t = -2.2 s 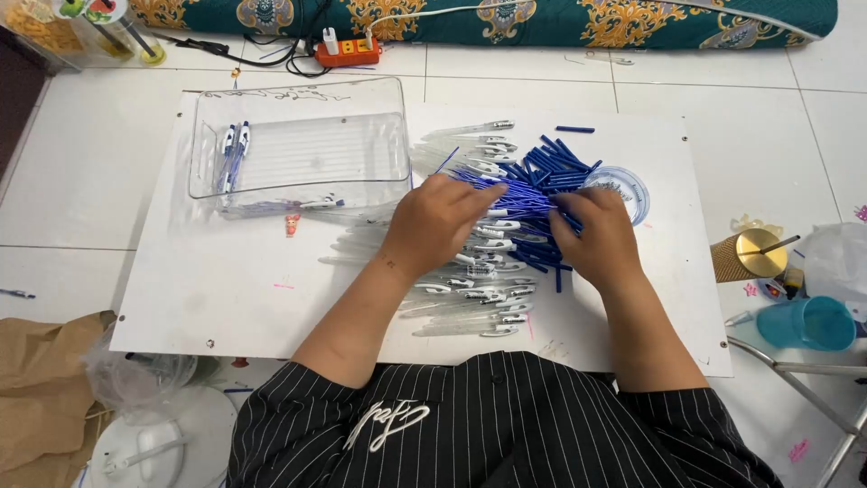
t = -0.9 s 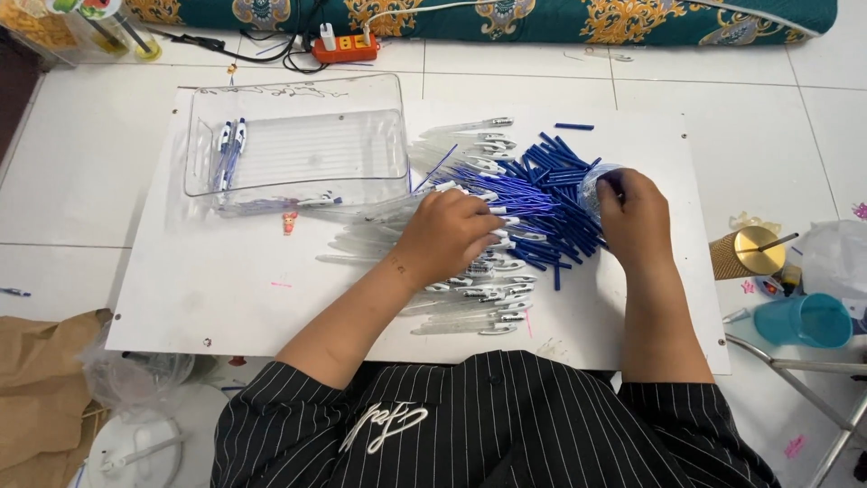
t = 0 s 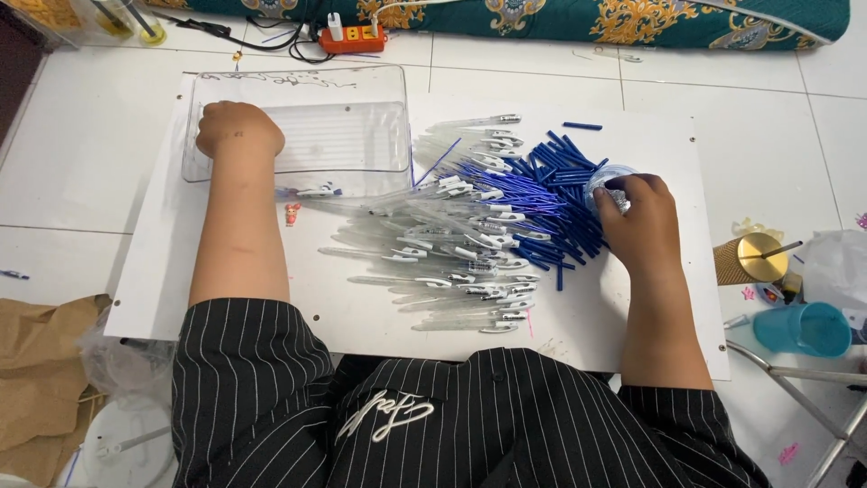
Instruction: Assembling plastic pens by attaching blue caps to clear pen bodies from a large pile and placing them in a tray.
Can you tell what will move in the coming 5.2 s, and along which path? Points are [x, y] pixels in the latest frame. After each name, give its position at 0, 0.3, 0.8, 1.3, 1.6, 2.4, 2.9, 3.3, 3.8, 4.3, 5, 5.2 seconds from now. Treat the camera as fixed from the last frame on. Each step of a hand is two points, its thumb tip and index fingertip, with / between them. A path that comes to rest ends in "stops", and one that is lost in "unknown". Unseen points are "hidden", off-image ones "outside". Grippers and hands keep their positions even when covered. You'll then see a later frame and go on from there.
bunch of clear pens with blue refills: [242, 118] [242, 112] [300, 134] [317, 186] stops
clear pen with white clip: hidden hidden hidden [327, 164] [342, 94] [542, 218] [490, 200] hidden hidden hidden [480, 187] [473, 178]
left hand: [254, 140]/[234, 131] [257, 147]/[241, 141] [282, 151]/[279, 128] [308, 168]/[318, 156] [329, 106]/[332, 90] [502, 237]/[543, 213] [480, 210]/[528, 196] [473, 209]/[521, 177] [494, 214]/[516, 218] [491, 215]/[513, 216] [472, 197]/[509, 189] [455, 187]/[492, 180]
right hand: [599, 193]/[611, 184] [599, 194]/[612, 184] [590, 201]/[598, 189] [588, 207]/[591, 189] [579, 205]/[583, 192] [550, 225]/[543, 226] [616, 191]/[597, 203] [570, 207]/[576, 200] [528, 235]/[527, 216] [529, 234]/[523, 220] [590, 195]/[582, 191] [601, 188]/[593, 182]

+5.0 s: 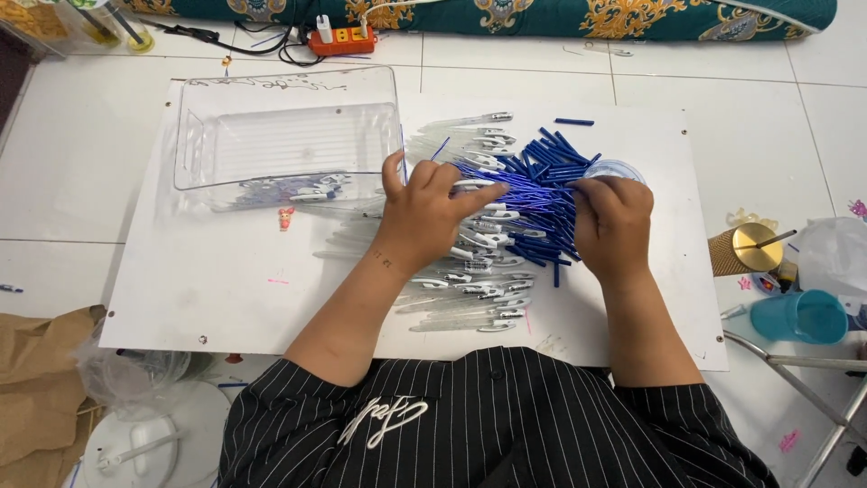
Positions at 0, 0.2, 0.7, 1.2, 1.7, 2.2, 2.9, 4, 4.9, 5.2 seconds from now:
clear pen with white clip: [471, 183] [464, 174] [510, 199] [543, 197] hidden hidden hidden hidden hidden hidden
clear pen with white clip: hidden hidden hidden hidden hidden hidden [329, 145] [493, 202] [527, 223] [510, 239]
left hand: [463, 193]/[500, 184] [446, 184]/[483, 175] [501, 201]/[535, 204] [524, 196]/[545, 199] [468, 225]/[492, 210] [383, 150]/[392, 143] [311, 158]/[320, 148] [498, 201]/[498, 193] [480, 212]/[484, 161] [501, 257]/[521, 217]
right hand: [582, 187]/[573, 183] [592, 180]/[584, 175] [573, 191]/[567, 184] [583, 184]/[552, 200] [593, 187]/[600, 182] [608, 183]/[615, 179] [586, 189]/[589, 181] [521, 230]/[526, 205] [558, 209]/[548, 204] [536, 225]/[527, 222]

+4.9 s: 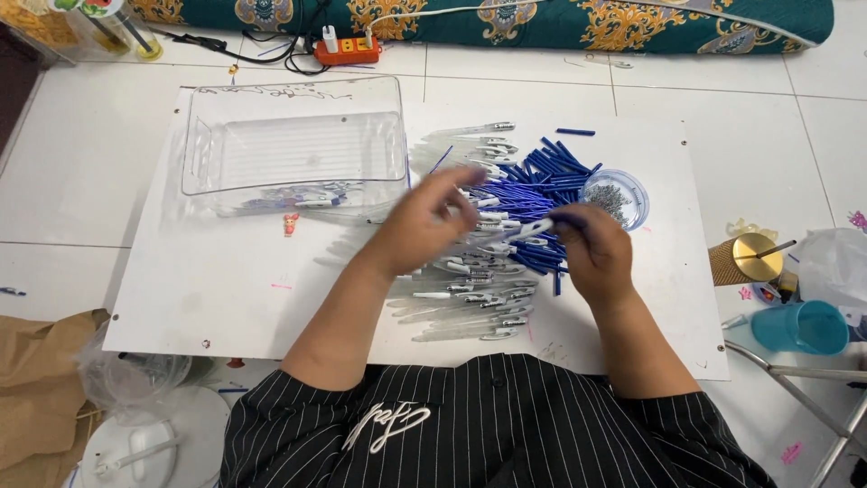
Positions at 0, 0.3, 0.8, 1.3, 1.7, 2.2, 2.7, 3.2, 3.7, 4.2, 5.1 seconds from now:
clear pen with white clip: [528, 230] [511, 246] [511, 246] [487, 216] [480, 211] [517, 216] [497, 208] [477, 200] [457, 193] hidden hidden
left hand: [482, 220]/[486, 169] [502, 264]/[523, 225] [501, 255]/[526, 222] [465, 215]/[493, 197] [462, 217]/[482, 195] [502, 216]/[526, 217] [504, 225]/[525, 221] [485, 210]/[511, 206] [433, 201]/[458, 192] [529, 219]/[547, 225] [468, 230]/[488, 233]
right hand: [558, 217]/[549, 212] [537, 233]/[528, 229] [534, 235]/[528, 237] [596, 188]/[583, 200] [565, 234]/[559, 217] [527, 247]/[529, 221] [533, 233]/[525, 225] [563, 216]/[555, 210] [546, 213]/[543, 201] [577, 200]/[528, 229] [604, 196]/[608, 191]

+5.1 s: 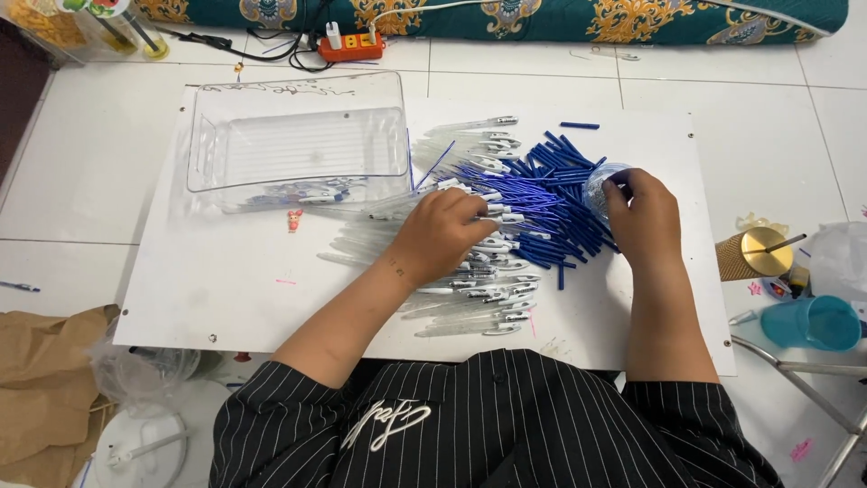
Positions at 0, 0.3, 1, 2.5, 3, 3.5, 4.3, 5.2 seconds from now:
clear pen with white clip: hidden hidden [318, 188] [525, 227] [475, 200] [476, 197] [468, 185] [523, 223]
left hand: [471, 224]/[490, 227] [427, 168]/[442, 167] [308, 179]/[318, 173] [498, 219]/[528, 214] [466, 198]/[515, 193] [470, 199]/[509, 188] [455, 192]/[491, 183] [507, 222]/[522, 211]
right hand: [609, 188]/[613, 183] [602, 194]/[613, 179] [587, 204]/[587, 190] [545, 224]/[539, 229] [608, 195]/[592, 208] [566, 225]/[572, 205] [559, 207]/[557, 194] [605, 179]/[585, 195]

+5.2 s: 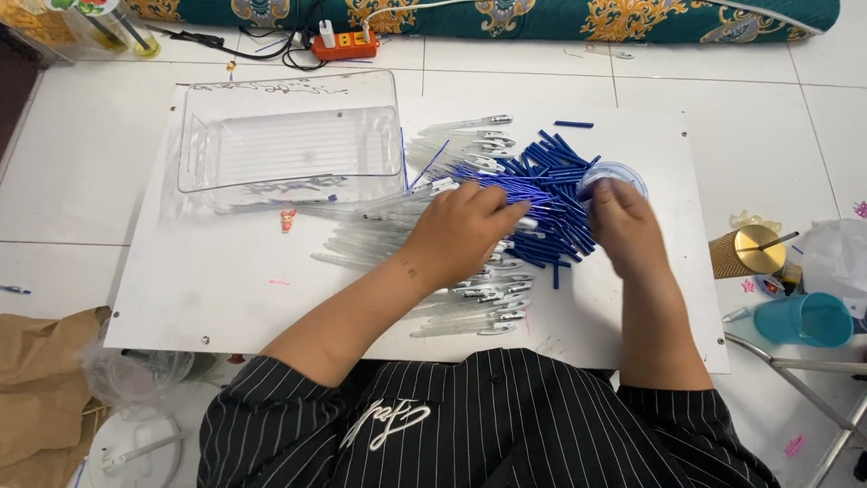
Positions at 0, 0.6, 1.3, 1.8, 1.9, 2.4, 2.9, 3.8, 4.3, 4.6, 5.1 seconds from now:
clear pen with white clip: [522, 221] [490, 243] hidden hidden hidden hidden hidden hidden hidden hidden hidden
clear pen with white clip: hidden hidden [318, 185] [408, 115] [473, 162] [542, 210] [534, 211] [458, 171] [481, 194] [460, 171] hidden
left hand: [506, 220]/[520, 208] [482, 257]/[493, 245] [298, 203]/[302, 184] [376, 138]/[394, 98] [432, 184]/[463, 160] [519, 219]/[532, 206] [492, 211]/[544, 203] [433, 183]/[481, 167] [464, 197]/[512, 194] [439, 181]/[484, 170] [514, 193]/[543, 196]
right hand: [603, 177]/[583, 194] [604, 199]/[618, 189] [594, 203]/[599, 191] [580, 192]/[581, 183] [564, 211]/[562, 196] [571, 206]/[566, 216] [570, 201]/[560, 217] [593, 192]/[587, 200] [549, 214]/[541, 199] [576, 199]/[568, 187] [576, 197]/[537, 201]

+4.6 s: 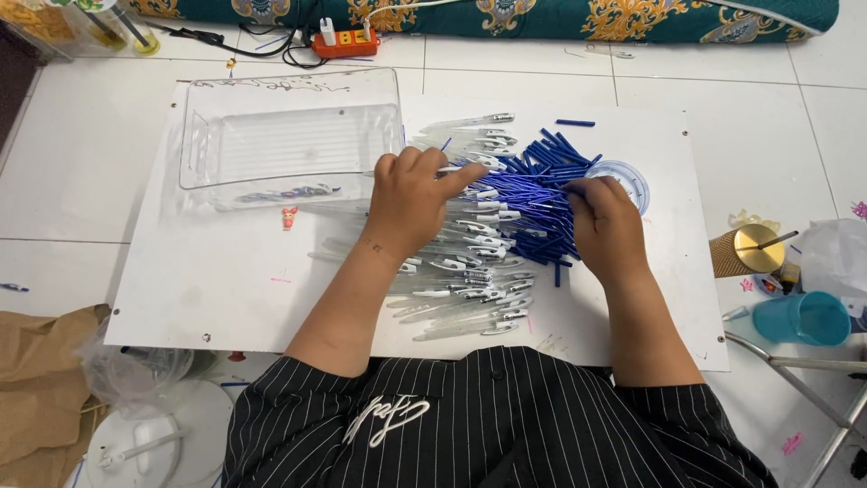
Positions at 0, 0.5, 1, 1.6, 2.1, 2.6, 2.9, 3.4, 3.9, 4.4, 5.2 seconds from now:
clear pen with white clip: hidden hidden hidden hidden hidden [327, 168] [368, 117] [531, 227] [527, 232] [497, 217] [518, 222]
left hand: [437, 178]/[482, 167] [512, 190]/[542, 193] [502, 198]/[530, 195] [473, 232]/[491, 220] [297, 163]/[301, 143] [312, 164]/[328, 157] [353, 132]/[372, 105] [508, 239]/[533, 222] [507, 236]/[530, 223] [478, 211]/[506, 204] [500, 232]/[524, 228]
right hand: [574, 196]/[566, 184] [574, 194]/[535, 198] [576, 191]/[570, 196] [606, 200]/[612, 190] [613, 191]/[614, 183] [587, 194]/[588, 184] [574, 201]/[574, 192] [550, 224]/[542, 221] [538, 231]/[527, 234] [596, 201]/[582, 213] [533, 239]/[527, 225]

